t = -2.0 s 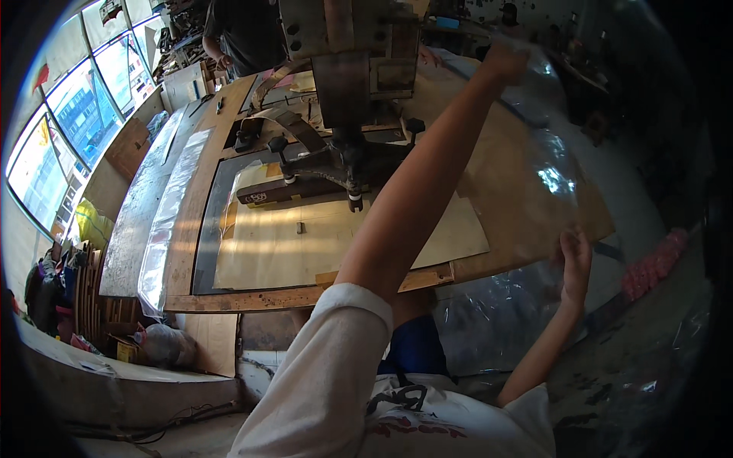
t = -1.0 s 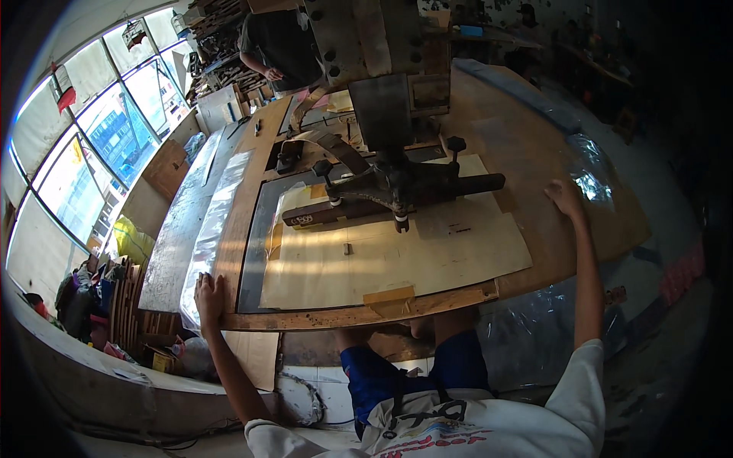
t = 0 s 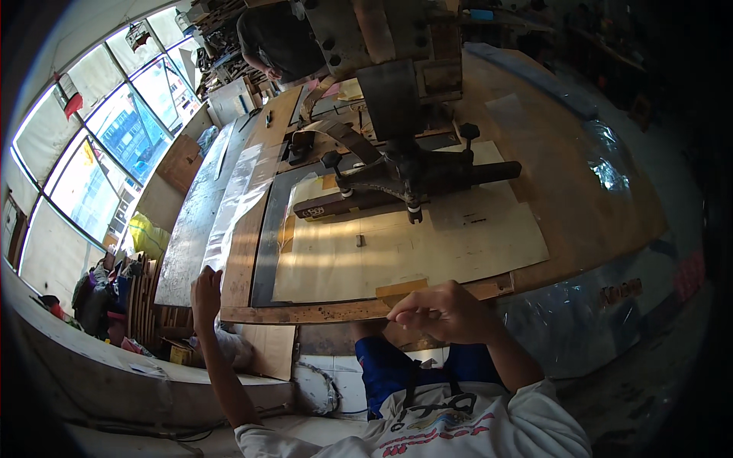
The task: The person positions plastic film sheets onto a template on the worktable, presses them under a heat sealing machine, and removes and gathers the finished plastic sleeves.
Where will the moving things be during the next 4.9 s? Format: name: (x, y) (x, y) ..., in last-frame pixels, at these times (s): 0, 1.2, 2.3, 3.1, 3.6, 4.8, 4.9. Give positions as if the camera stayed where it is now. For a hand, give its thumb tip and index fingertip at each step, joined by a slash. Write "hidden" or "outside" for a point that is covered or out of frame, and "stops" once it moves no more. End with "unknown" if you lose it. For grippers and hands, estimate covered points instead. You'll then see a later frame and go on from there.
clear plastic film sleeve: (234, 206) (339, 326) (415, 287) (412, 285) (414, 276) (405, 279) (404, 273)
left hand: (219, 266)/(214, 275) (324, 335)/(308, 298) (424, 357)/(430, 350) (404, 325)/(406, 319) (407, 339)/(409, 332) (398, 350)/(399, 340) (368, 366)/(372, 361)
right hand: (401, 320)/(396, 314) (431, 374)/(410, 337) (409, 289)/(416, 249) (394, 278)/(396, 246) (392, 268)/(395, 238) stops

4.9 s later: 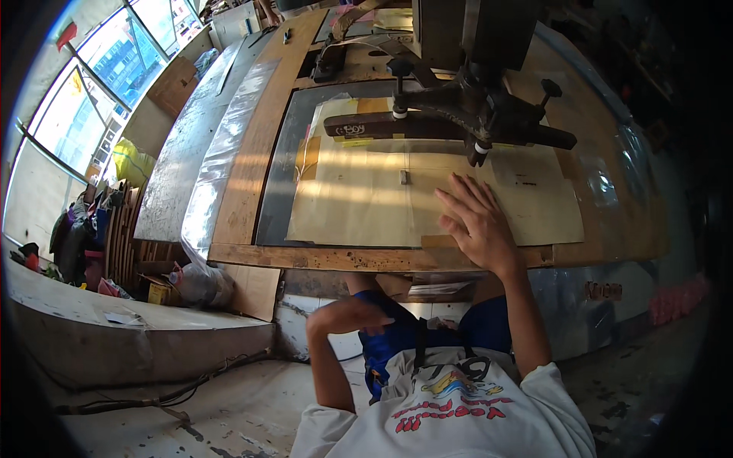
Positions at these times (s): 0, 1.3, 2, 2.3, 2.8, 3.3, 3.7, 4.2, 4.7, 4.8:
clear plastic film sleeve: (442, 223) (442, 182) (438, 184) (440, 181) (437, 185) (444, 200) (432, 185) (439, 188) (451, 197) (450, 194)
left hand: (381, 324)/(383, 318) (389, 122)/(404, 106) (387, 125)/(405, 107) (386, 118)/(405, 104) (381, 118)/(394, 108) (382, 115)/(387, 108) (383, 115)/(400, 105) (385, 114)/(394, 105) (381, 114)/(385, 103) (384, 113)/(391, 100)
right hand: (438, 215)/(438, 186) (435, 255)/(446, 205) (435, 259)/(442, 218) (437, 254)/(446, 216) (434, 249)/(438, 212) unknown

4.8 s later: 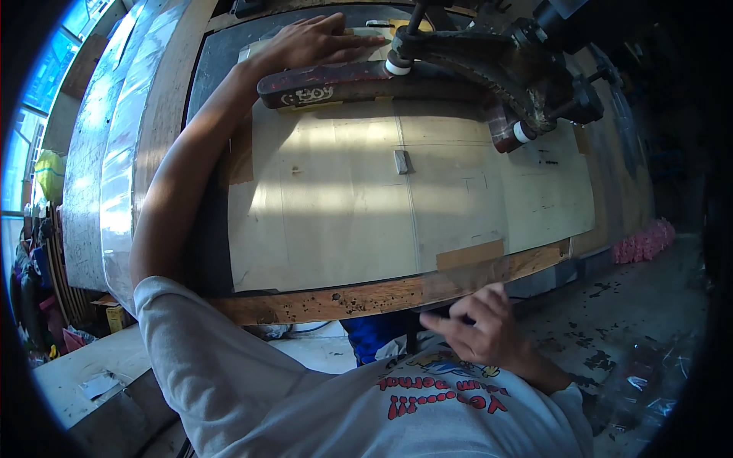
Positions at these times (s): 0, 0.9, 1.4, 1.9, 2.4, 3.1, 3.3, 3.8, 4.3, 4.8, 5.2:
clear plastic film sleeve: (449, 166) (431, 172) (428, 175) (429, 170) (407, 157) (420, 161) (404, 159) (428, 180) (472, 235) (563, 315) (651, 300)
left hand: (356, 55)/(363, 36) (119, 74)/(132, 76) (398, 328)/(399, 312) (393, 259)/(387, 250) (365, 244)/(362, 237) (380, 243)/(372, 231) (369, 243)/(360, 231) (402, 273)/(388, 252) (418, 283)/(417, 273) (529, 313)/(537, 299) (656, 290)/(662, 284)
right hand: (444, 324)/(423, 314) (447, 272)/(446, 263) (450, 259)/(451, 249) (457, 256)/(458, 246) (450, 250)/(450, 241) (452, 248)/(452, 246) (446, 249)/(443, 243) (500, 320)/(481, 312) (448, 231)/(448, 176) (514, 301)/(516, 285) (515, 287)/(512, 275)

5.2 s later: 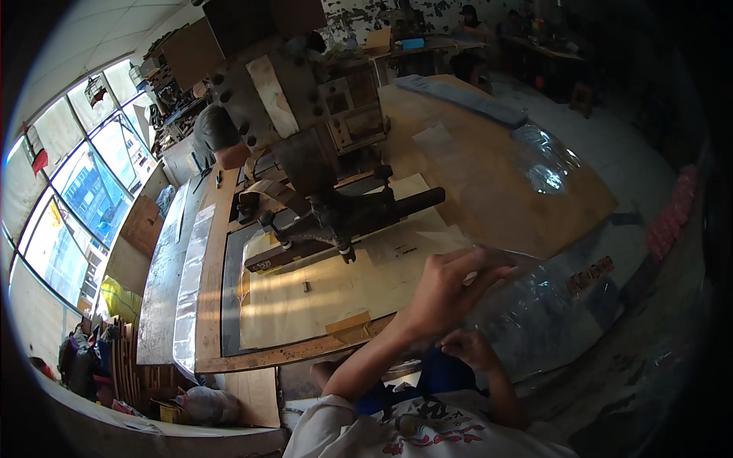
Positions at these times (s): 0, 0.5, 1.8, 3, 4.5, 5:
clear plastic film sleeve: (481, 286) (517, 145) (497, 191) (474, 188) stops
clear plastic film sleeve: (190, 281) (190, 281) (190, 281) (191, 278) (300, 350) (391, 332)
left hand: (501, 273)/(504, 264) outside (500, 212)/(477, 192) (198, 335)/(194, 335) (276, 362)/(239, 329) (400, 375)/(407, 363)
right hand: (444, 348)/(442, 340) (514, 306)/(511, 303) (543, 215)/(540, 218) (531, 256)/(529, 249) (411, 375)/(401, 357) (409, 321)/(407, 309)

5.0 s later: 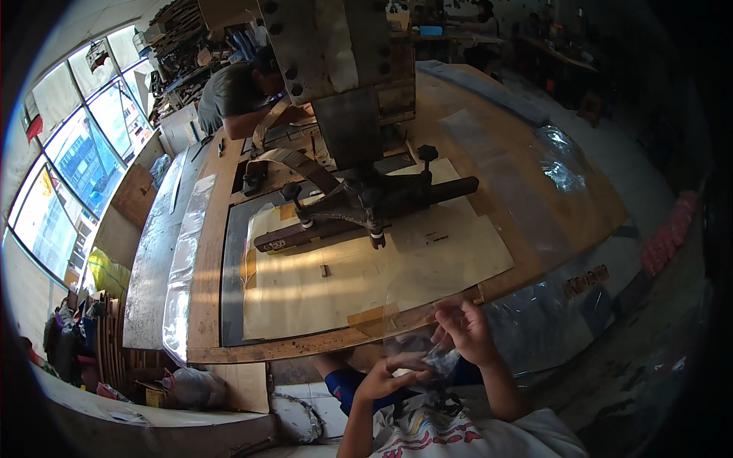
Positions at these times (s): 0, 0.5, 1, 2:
clear plastic film sleeve: (421, 326) (411, 321) (405, 298) (400, 294)
left hand: (418, 370)/(426, 357) (405, 354)/(400, 347) (410, 358)/(405, 354) (396, 359)/(398, 355)
right hand: (440, 315)/(437, 302) (437, 321)/(433, 282) (421, 296)/(423, 265) (388, 306)/(386, 274)

